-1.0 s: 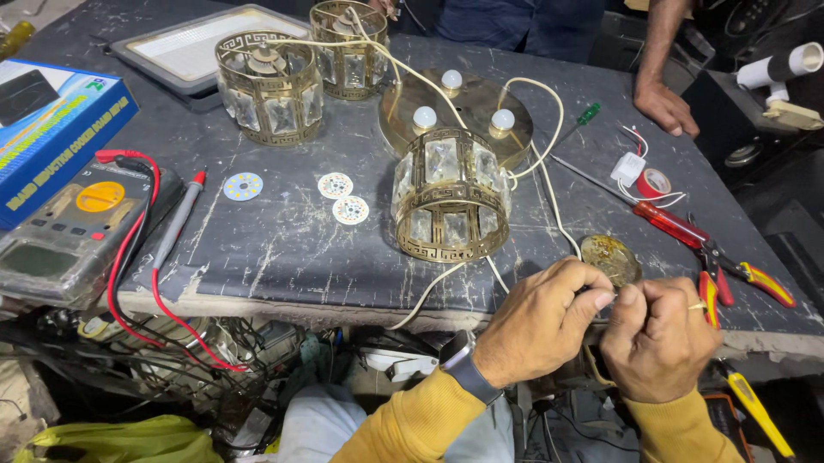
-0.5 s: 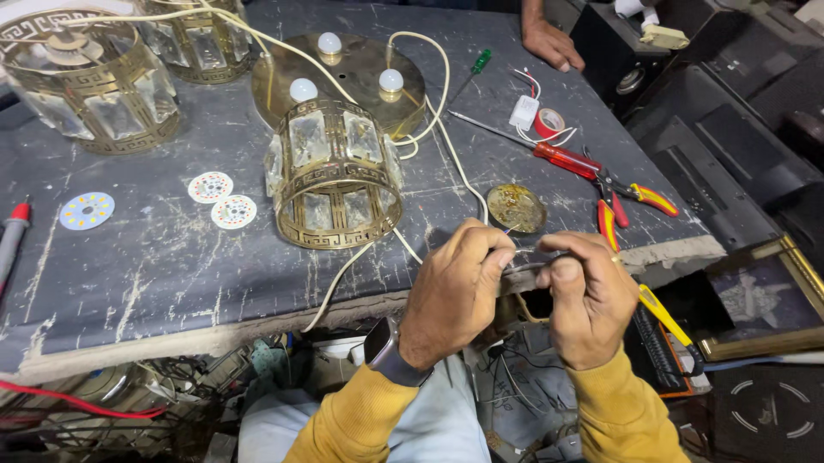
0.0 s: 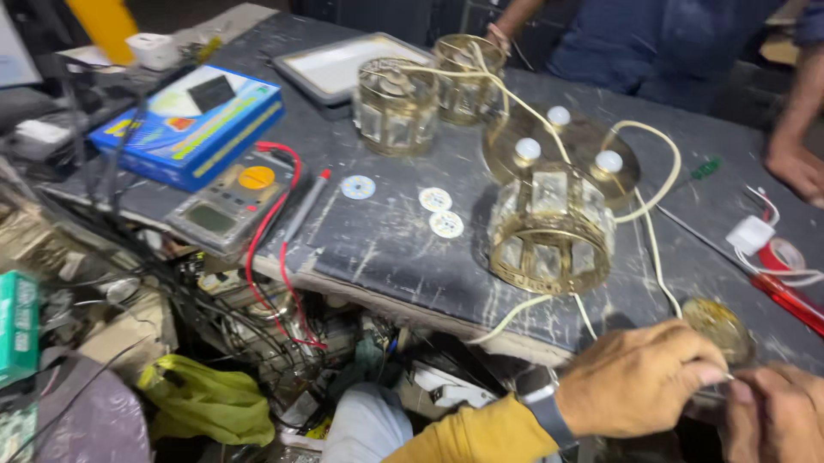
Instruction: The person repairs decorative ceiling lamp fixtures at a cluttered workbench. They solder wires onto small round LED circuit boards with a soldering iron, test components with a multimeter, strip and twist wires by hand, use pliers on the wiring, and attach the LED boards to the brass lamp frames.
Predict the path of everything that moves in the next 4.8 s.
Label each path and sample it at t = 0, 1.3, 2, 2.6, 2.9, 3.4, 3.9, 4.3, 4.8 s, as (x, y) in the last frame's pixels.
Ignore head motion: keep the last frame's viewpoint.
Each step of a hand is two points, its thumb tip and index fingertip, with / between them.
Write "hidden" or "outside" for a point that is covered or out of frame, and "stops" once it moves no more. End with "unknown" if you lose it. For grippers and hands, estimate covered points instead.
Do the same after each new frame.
white lamp cable: (658, 268) hidden hidden hidden hidden hidden hidden (624, 320) (624, 320)
left hand: (722, 370)/(716, 370) (387, 454)/(383, 437) (161, 442)/(146, 456) outside outside (316, 436)/(330, 421) (371, 412)/(380, 411) (430, 423)/(421, 420) (440, 459)/(432, 446)
right hand: (726, 355)/(720, 354) outside outside (377, 438)/outside (342, 375)/(338, 390) outside outside/(418, 430) (464, 432)/(462, 426) outside

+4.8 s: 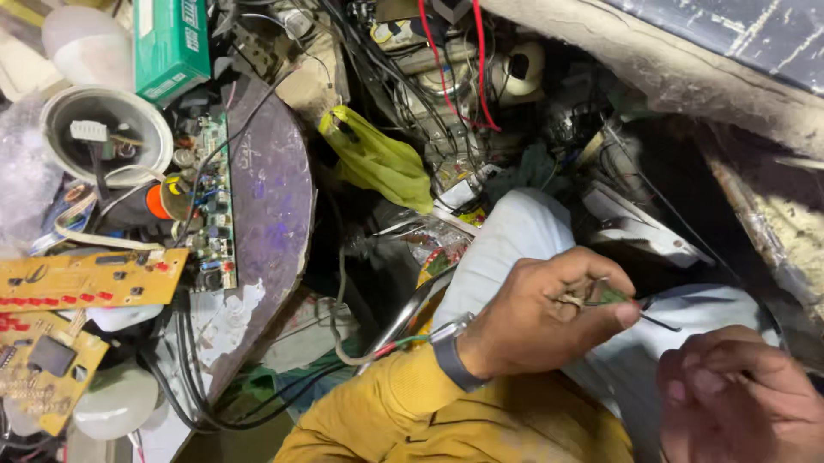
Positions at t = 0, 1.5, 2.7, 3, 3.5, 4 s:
grey power cord with green and red splice: (367, 358) (396, 301) (433, 352) (434, 350) (433, 344) (433, 340)
red and yellow pliers: hidden hidden (733, 432) outside (752, 445) (751, 455)
left hand: (632, 315)/(624, 295) (727, 316)/(717, 304) (704, 366)/(740, 354) (756, 440)/(674, 377) (731, 401)/(661, 360) (701, 317)/(712, 310)
right hand: (706, 367)/(711, 367) outside (700, 451)/(711, 407) outside/(717, 437) outside/(716, 416) outside/(734, 438)

